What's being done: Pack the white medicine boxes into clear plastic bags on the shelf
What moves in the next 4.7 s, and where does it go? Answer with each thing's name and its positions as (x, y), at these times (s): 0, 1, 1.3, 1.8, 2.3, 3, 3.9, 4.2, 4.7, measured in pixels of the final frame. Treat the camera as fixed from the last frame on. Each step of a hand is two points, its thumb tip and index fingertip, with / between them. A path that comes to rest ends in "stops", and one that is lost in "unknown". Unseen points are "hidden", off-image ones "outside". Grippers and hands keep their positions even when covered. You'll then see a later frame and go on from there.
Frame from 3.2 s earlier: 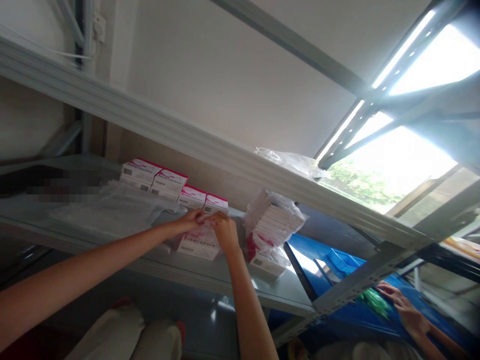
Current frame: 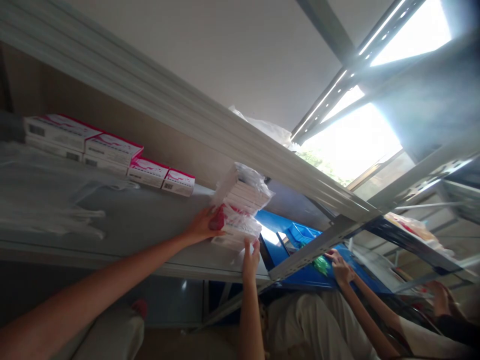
clear plastic bag: hidden hidden (5, 193) (24, 186) (2, 192) (29, 206) (75, 235) (67, 241) (107, 220)
left hand: (224, 235)/(222, 209) (63, 271)/(83, 251) (24, 211)/(36, 210) (75, 195)/(79, 200) (105, 208)/(100, 211) (71, 185)/(72, 189) (120, 180)/(123, 189) (119, 179)/(115, 192) (80, 165)/(85, 181)
right hand: (248, 239)/(254, 236) (124, 269)/(137, 244) (94, 208)/(90, 199) (95, 207)/(90, 203) (107, 203)/(105, 205) (118, 208)/(125, 213) (166, 206)/(175, 212) (132, 212)/(136, 205) (152, 232)/(154, 236)

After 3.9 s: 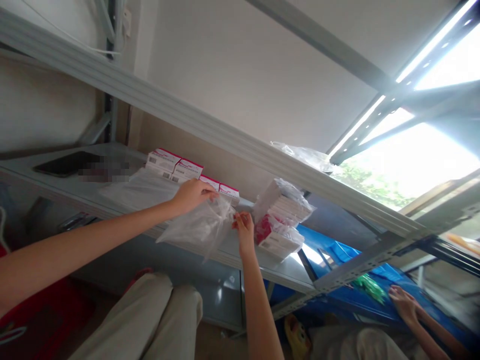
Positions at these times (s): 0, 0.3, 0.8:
clear plastic bag: (198, 224) (201, 226) (206, 218)
left hand: (215, 194)/(215, 199) (213, 192)/(208, 200) (188, 183)/(187, 192)
right hand: (237, 212)/(240, 217) (228, 214)/(226, 210) (228, 229)/(228, 232)

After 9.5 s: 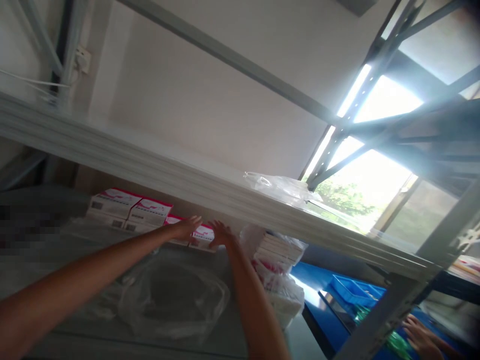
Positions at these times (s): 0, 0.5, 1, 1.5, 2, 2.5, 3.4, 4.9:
clear plastic bag: (174, 295) (174, 295) (174, 295) (174, 295) (174, 295) (174, 295) (181, 284) (159, 304)
white and pink medicine box: (203, 236) (207, 239) (211, 243) outside (156, 332) (175, 281) (174, 264) (124, 346)

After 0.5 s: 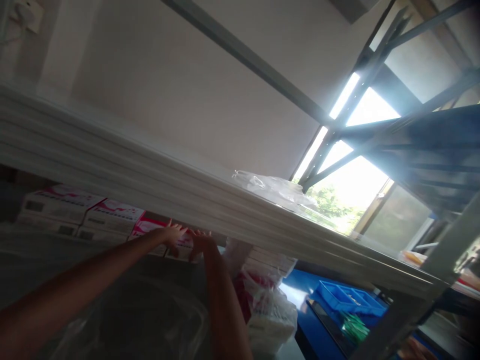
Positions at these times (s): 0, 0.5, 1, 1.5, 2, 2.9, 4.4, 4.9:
clear plastic bag: (139, 325) (139, 325) (139, 325) (139, 325) (139, 325) (150, 310) (104, 356) outside
white and pink medicine box: (183, 255) (188, 262) hidden hidden (118, 338) (131, 295) hidden hidden

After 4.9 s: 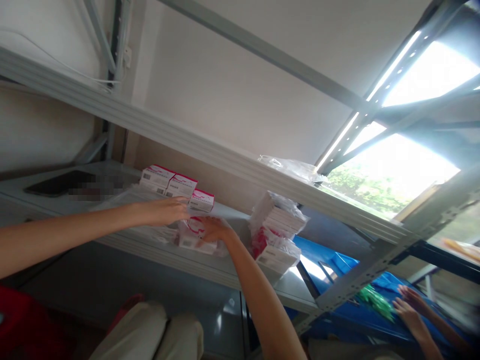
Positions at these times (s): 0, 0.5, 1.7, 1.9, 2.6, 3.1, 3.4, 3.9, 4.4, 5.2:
clear plastic bag: (199, 240) (203, 244) (213, 233) (212, 235) (208, 239) (203, 238) (205, 240) (202, 241) (204, 242) (203, 237)
left hand: (180, 217)/(182, 225) (186, 218)/(185, 224) (198, 197)/(195, 200) (204, 201)/(199, 205) (196, 247)/(200, 252) (192, 255)/(201, 258) (192, 251)/(202, 256) (186, 256)/(195, 260) (189, 234)/(189, 236) (204, 196)/(205, 196)

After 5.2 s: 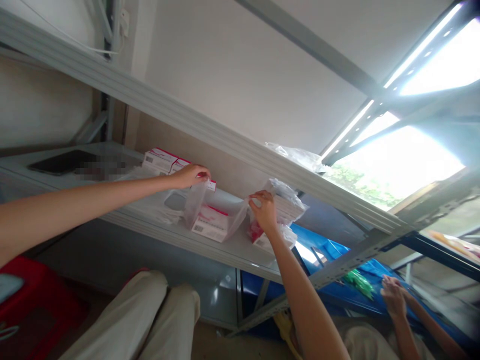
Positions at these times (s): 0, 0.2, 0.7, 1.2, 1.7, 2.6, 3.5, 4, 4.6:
left hand: (208, 181)/(209, 181) (215, 184)/(215, 193) (229, 198)/(234, 199) (218, 193)/(224, 192) (194, 238)/(202, 220) unknown
right hand: (252, 199)/(247, 197) (246, 197)/(234, 201) (232, 195)/(224, 199) (237, 212)/(241, 199) (219, 235)/(216, 233) (228, 223)/(227, 227) (232, 233)/(232, 234) (218, 234)/(223, 228) (223, 234)/(226, 236)

